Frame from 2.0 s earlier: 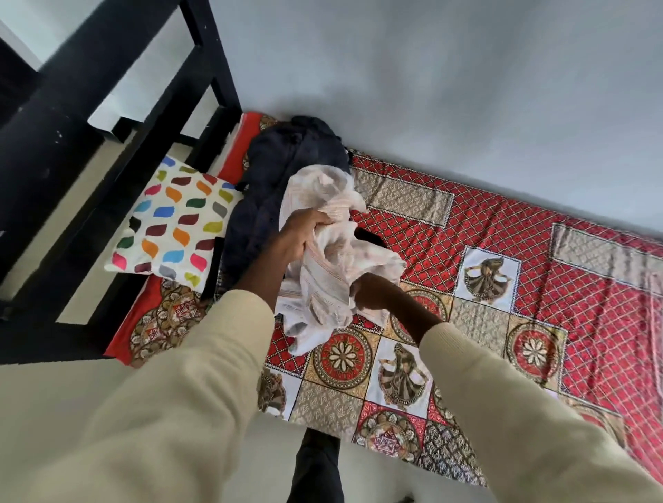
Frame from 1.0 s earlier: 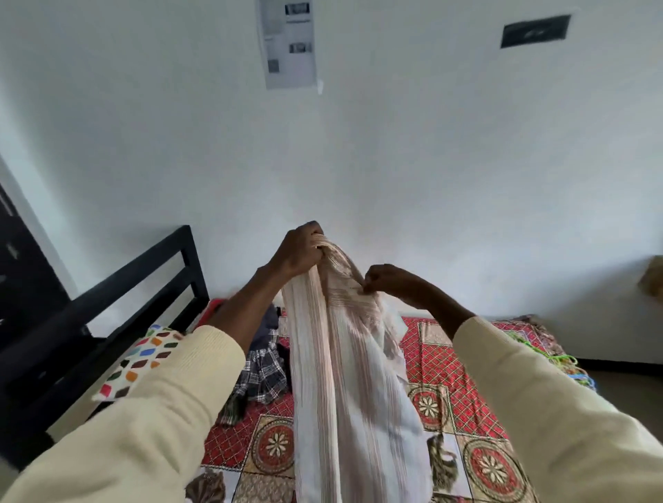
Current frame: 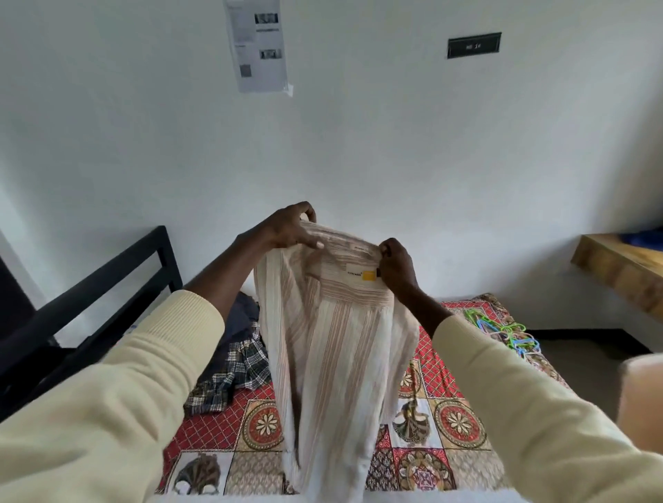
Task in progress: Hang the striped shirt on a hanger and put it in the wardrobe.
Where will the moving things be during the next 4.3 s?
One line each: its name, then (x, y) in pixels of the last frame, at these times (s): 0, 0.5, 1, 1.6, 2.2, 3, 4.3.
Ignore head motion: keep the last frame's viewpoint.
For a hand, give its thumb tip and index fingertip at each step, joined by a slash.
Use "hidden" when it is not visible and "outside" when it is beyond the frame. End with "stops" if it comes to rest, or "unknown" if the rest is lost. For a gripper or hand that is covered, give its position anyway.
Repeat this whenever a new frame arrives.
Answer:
striped shirt: (334, 347) (402, 352) (421, 346) (407, 359) (413, 348) (437, 366) (398, 348)
left hand: (321, 247)/(312, 226) (334, 220)/(339, 222) (336, 249)/(353, 242) (369, 261)/(375, 262) (371, 254)/(364, 236) (392, 290)/(370, 287) (363, 315)/(356, 314)
right hand: (388, 257)/(379, 255) (420, 243)/(420, 245) (445, 232)/(448, 244) (437, 268)/(433, 275) (448, 253)/(450, 255) (466, 274)/(471, 278) (414, 311)/(415, 316)

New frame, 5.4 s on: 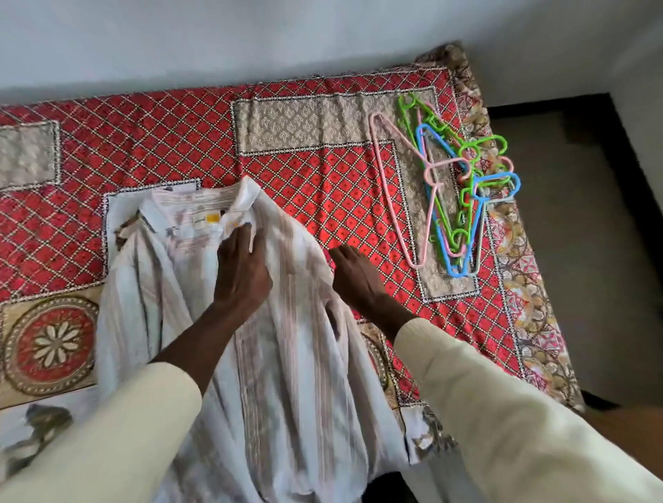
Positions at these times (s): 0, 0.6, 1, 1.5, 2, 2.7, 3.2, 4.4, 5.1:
striped shirt: (249, 347) (249, 347) (249, 347) (249, 347) (249, 347) (218, 342) (223, 329) (234, 331) (218, 322)
pink plastic hanger: (408, 187) (399, 186) (398, 191) (348, 202) (208, 260) (116, 233) (189, 214) (237, 209) (232, 205)
left hand: (257, 271)/(255, 233) (410, 235)/(399, 227) (404, 237)/(396, 238) (356, 247)/(346, 246) (161, 248)/(157, 243) (65, 205)/(64, 207) (146, 184)/(145, 185) (155, 208)/(147, 210) (81, 167)/(83, 151)
right hand: (349, 277)/(339, 266) (461, 236)/(456, 233) (449, 227)/(450, 234) (403, 228)/(400, 235) (256, 245)/(242, 249) (225, 209)/(232, 217) (273, 189)/(266, 159) (238, 196)/(240, 193) (242, 199)/(240, 196)

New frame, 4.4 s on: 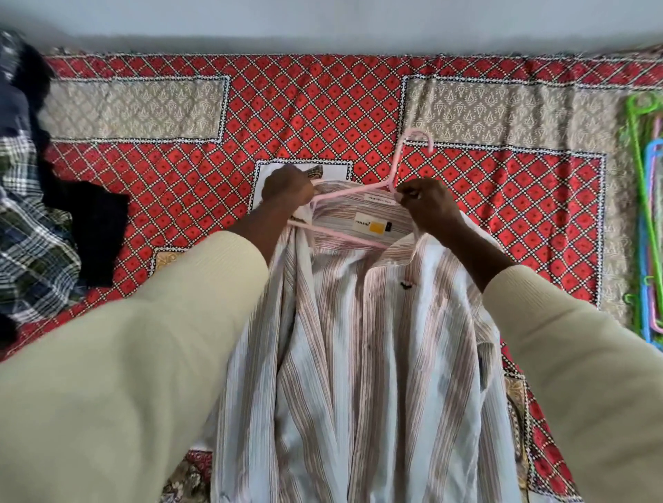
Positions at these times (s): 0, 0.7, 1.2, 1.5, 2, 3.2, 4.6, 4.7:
striped shirt: (363, 347) (354, 337) (350, 340) (352, 342) (353, 348) (360, 418) (347, 360) (350, 357)
pink plastic hanger: (381, 205) (376, 199) (358, 203) (360, 162) (365, 191) stops
left hand: (304, 189)/(294, 188) (253, 135)/(257, 118) (237, 156)/(248, 141) (358, 219)/(367, 186) (326, 330)/(322, 328) outside (344, 244)/(346, 237) (346, 239)/(347, 237)
right hand: (397, 194)/(397, 190) (397, 197)/(393, 193) (373, 198)/(371, 196) (364, 191)/(367, 177) (375, 325)/(376, 327) outside (370, 260)/(363, 264) (363, 259)/(357, 263)

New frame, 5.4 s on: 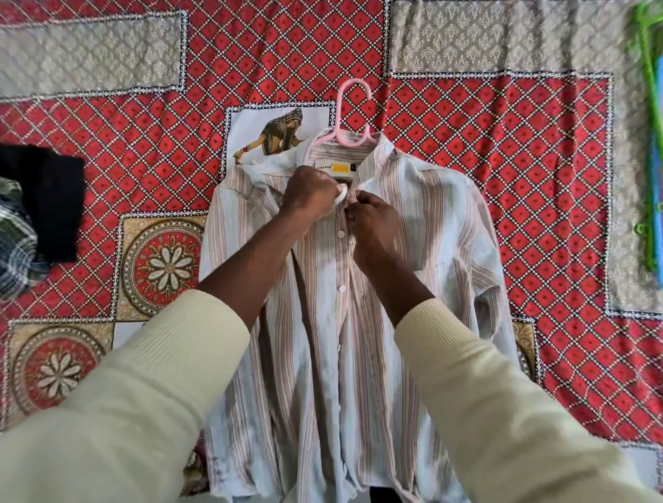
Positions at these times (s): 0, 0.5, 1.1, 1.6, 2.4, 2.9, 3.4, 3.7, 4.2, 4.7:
left hand: (333, 191)/(339, 196) (337, 193)/(342, 199) (333, 196)/(338, 199) (332, 193)/(336, 192) (340, 188)/(335, 198) (323, 163)/(329, 153) (306, 258)/(313, 247) (336, 240)/(335, 237) (339, 245)/(342, 245) (338, 249)/(341, 246)
right hand: (351, 207)/(343, 202) (345, 206)/(344, 205) (348, 212)/(347, 206) (346, 206)/(343, 206) (350, 200)/(349, 204) (357, 195)/(351, 196) (348, 256)/(352, 246) (366, 249)/(361, 250) (350, 254)/(345, 251) (342, 253)/(338, 255)

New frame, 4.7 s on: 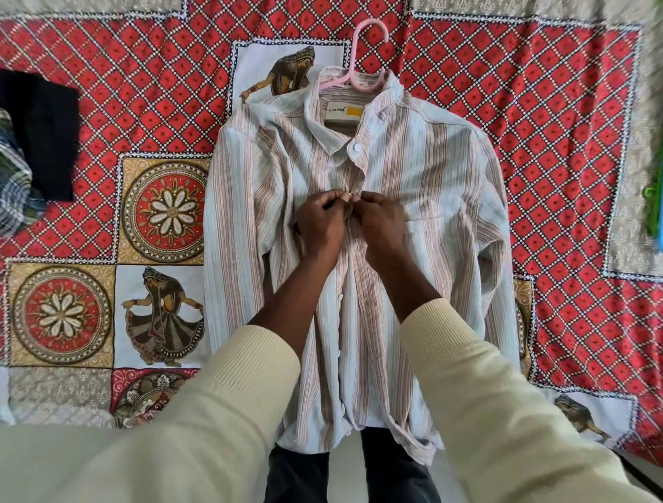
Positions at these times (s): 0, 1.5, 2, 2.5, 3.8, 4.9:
left hand: (346, 199)/(350, 195) (332, 197)/(340, 203) (314, 215)/(318, 213) (316, 311)/(318, 299) (337, 258)/(343, 264) (333, 255)/(339, 261)
right hand: (351, 203)/(346, 205) (347, 204)/(343, 209) (370, 235)/(369, 235) (377, 274)/(373, 268) (347, 270)/(343, 270) (338, 260)/(339, 261)

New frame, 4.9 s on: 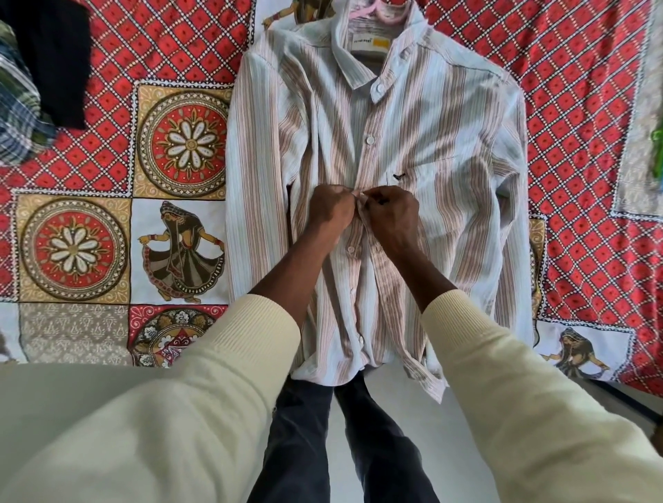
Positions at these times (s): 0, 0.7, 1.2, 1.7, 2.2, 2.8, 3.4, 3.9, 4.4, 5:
striped shirt: (375, 192) (373, 188) (375, 195) (375, 207) (376, 210) (378, 212) stops
left hand: (355, 192)/(360, 199) (357, 192)/(363, 200) (342, 219)/(347, 225) (352, 255)/(352, 250) (358, 251)/(362, 254) (370, 247)/(377, 258) (375, 247)/(375, 256) (369, 255)/(370, 256) (363, 253)/(364, 253) (345, 325)/(348, 334)
right hand: (361, 194)/(362, 197) (370, 195)/(370, 195) (362, 250)/(372, 246) (382, 256)/(378, 258) (378, 257)/(378, 257) (380, 255)/(375, 257) (371, 263)/(376, 266) (367, 259)/(374, 265) (372, 256)/(373, 260) (407, 311)/(397, 301)

